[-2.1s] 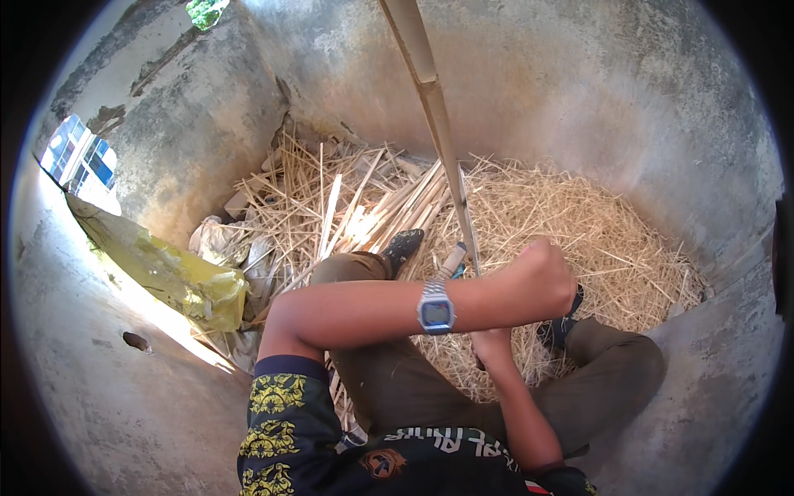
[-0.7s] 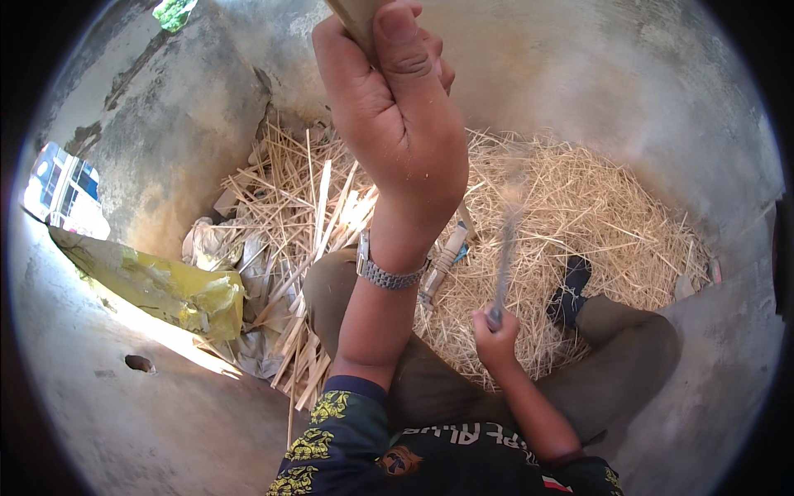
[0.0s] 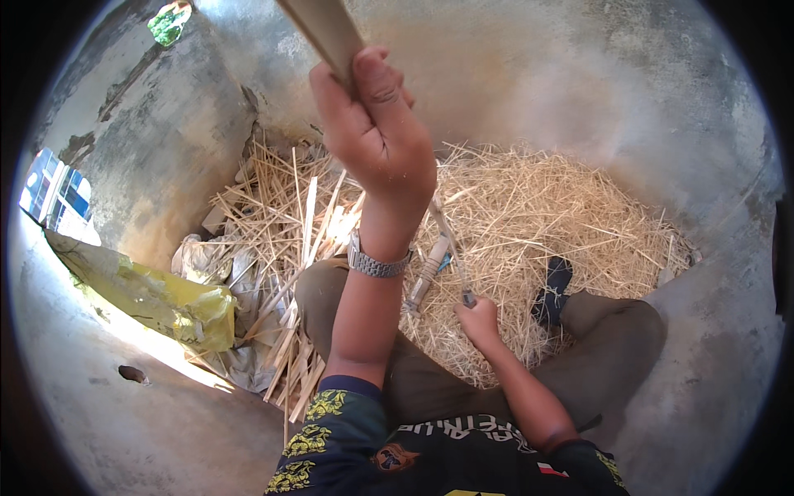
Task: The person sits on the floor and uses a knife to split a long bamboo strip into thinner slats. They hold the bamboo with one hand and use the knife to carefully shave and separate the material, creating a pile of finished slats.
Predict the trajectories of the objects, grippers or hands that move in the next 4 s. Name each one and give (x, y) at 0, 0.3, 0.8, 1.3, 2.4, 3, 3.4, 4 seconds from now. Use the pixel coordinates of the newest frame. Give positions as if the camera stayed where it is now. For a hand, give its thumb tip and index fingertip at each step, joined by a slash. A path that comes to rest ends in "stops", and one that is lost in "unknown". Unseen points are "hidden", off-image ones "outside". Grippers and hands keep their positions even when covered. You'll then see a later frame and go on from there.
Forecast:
long bamboo strip: (340, 52) (428, 199) (414, 181) (389, 164) (393, 158) (382, 156) (376, 159) (374, 158)
long knife with wooden handle: (459, 267) (457, 246) (459, 262) (456, 280) (461, 272) (475, 278) (463, 270) (463, 282)
left hand: (367, 60)/(383, 60) (358, 59)/(375, 62) (346, 58)/(364, 61) (328, 60)/(341, 57) (357, 55)/(366, 55) (322, 59)/(334, 60) (317, 63)/(320, 64) (323, 64)/(319, 65)

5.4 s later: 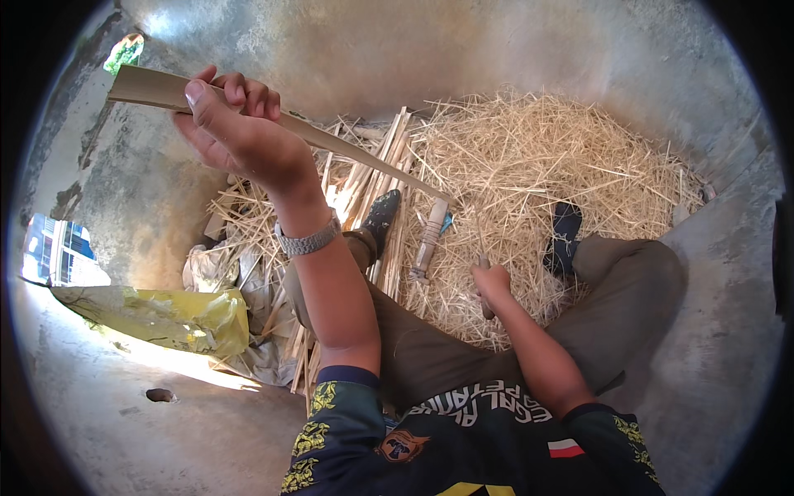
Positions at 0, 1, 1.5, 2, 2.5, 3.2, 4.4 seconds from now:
long knife with wooden handle: (481, 246) (465, 231) (489, 194) (469, 219) (478, 224) (462, 211) (462, 224)
left hand: (190, 87)/(211, 77) (210, 76)/(218, 70) (201, 79)/(214, 73) (210, 73)/(219, 69) (205, 72)/(218, 69) (223, 62)/(231, 55) (226, 60)/(235, 55)
right hand: (472, 266)/(477, 279) (466, 260)/(472, 260) (475, 249)/(478, 255) (468, 247)/(475, 251) (474, 260)/(481, 267) (469, 255)/(474, 258) (470, 267)/(477, 273)

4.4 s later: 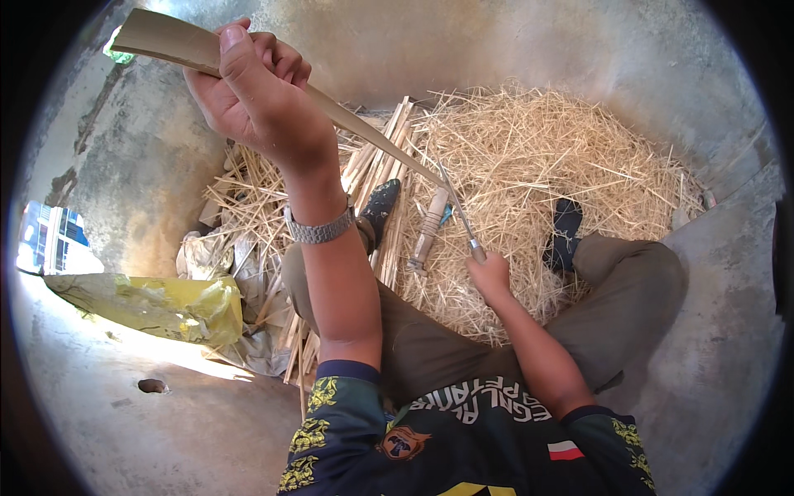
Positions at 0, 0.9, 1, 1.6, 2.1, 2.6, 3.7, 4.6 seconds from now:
long bamboo strip: (339, 114) (339, 129) (342, 131) (342, 136) (345, 127) (324, 113) (357, 116) (346, 117)
long knife with wooden handle: (463, 217) (483, 191) (470, 210) (472, 185) (466, 199) (472, 243) (470, 222) (462, 211)
left hand: (234, 32)/(243, 30) (220, 46)/(224, 47) (222, 46)/(221, 52) (224, 48)/(216, 63) (225, 37)/(234, 44) (154, 79)/(240, 46) (154, 65)/(253, 62) (162, 72)/(249, 57)
right hand: (470, 260)/(476, 266) (476, 244)/(477, 248) (468, 255)/(470, 259) (472, 245)/(476, 248) (470, 253)/(475, 259) (473, 270)/(479, 277) (472, 259)/(478, 269) (465, 258)/(469, 269)

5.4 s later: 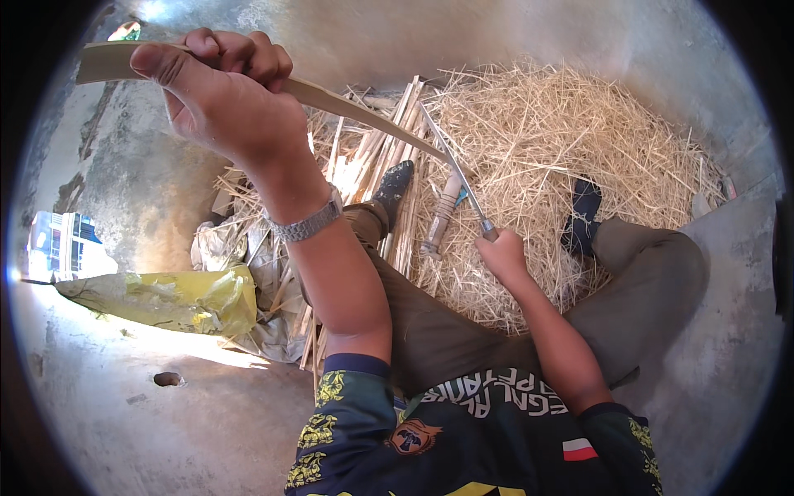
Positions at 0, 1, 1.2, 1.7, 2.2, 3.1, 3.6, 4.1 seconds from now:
long bamboo strip: (320, 98) (308, 103) (302, 106) (294, 107) (292, 108) (318, 97) (321, 100) (305, 102)
long knife with wooden handle: (464, 182) (465, 189) (467, 165) (462, 170) (465, 176) (469, 191) (465, 191) (465, 199)
left hand: (124, 69)/(211, 49) (125, 84)/(206, 60) (124, 89)/(200, 67) (118, 107)/(187, 84) (120, 110)/(186, 94) (130, 75)/(208, 56) (158, 41)/(210, 57) (161, 50)/(199, 70)

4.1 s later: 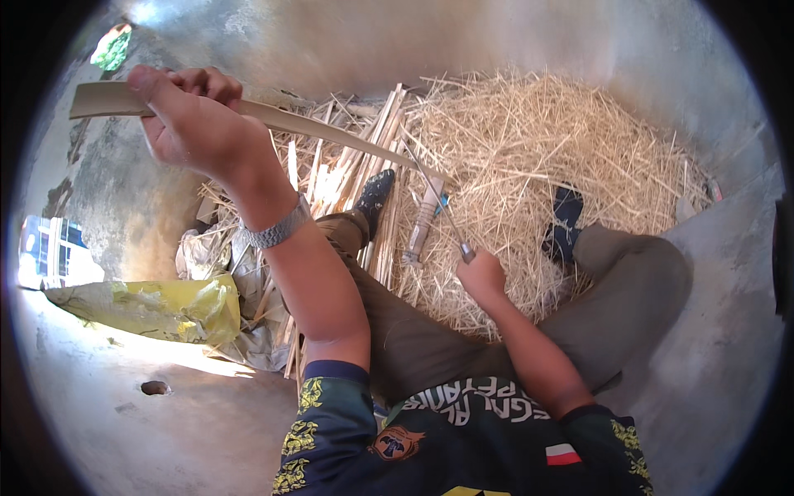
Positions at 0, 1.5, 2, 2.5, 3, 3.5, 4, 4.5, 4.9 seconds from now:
long bamboo strip: (278, 118) (306, 110) (301, 106) (312, 102) (326, 105) (297, 113) (307, 97) (269, 252) (274, 241)
long knife with wooden handle: (443, 207) (450, 213) (446, 208) (459, 217) (464, 187) (465, 225) (446, 206) (465, 219) (435, 161)
left hand: (140, 68)/(177, 86) (127, 77)/(212, 52) (133, 71)/(207, 52) (146, 56)/(237, 38) (157, 35)/(240, 34) (135, 73)/(195, 63) (154, 57)/(236, 39) unknown
right hand: (461, 259)/(469, 266) (455, 255)/(464, 263) (444, 238)/(454, 247) (460, 254)/(465, 260) (463, 233)/(467, 237) (470, 258)/(477, 262) (455, 248)/(463, 249) (467, 248)/(471, 256) (481, 225)/(487, 224)

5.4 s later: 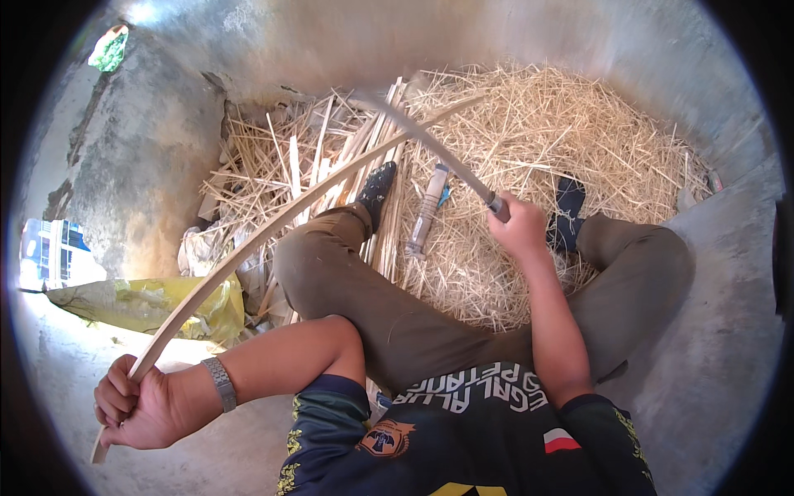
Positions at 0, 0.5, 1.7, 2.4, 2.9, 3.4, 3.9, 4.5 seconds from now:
long bamboo strip: (275, 224) (286, 233) (240, 226) (281, 142) (296, 124) (297, 122) (285, 126) (275, 134)
long knife with wooden handle: (447, 156) (498, 150) (477, 140) (474, 209) (478, 201) (463, 204) (461, 220) (462, 219)
right hand: (492, 210)/(499, 208) (509, 198)/(513, 193) (478, 208)/(488, 221) (486, 277)/(495, 290) (481, 275)/(487, 285) (479, 278)/(487, 285) (484, 274)/(491, 280) (489, 276)/(496, 281)

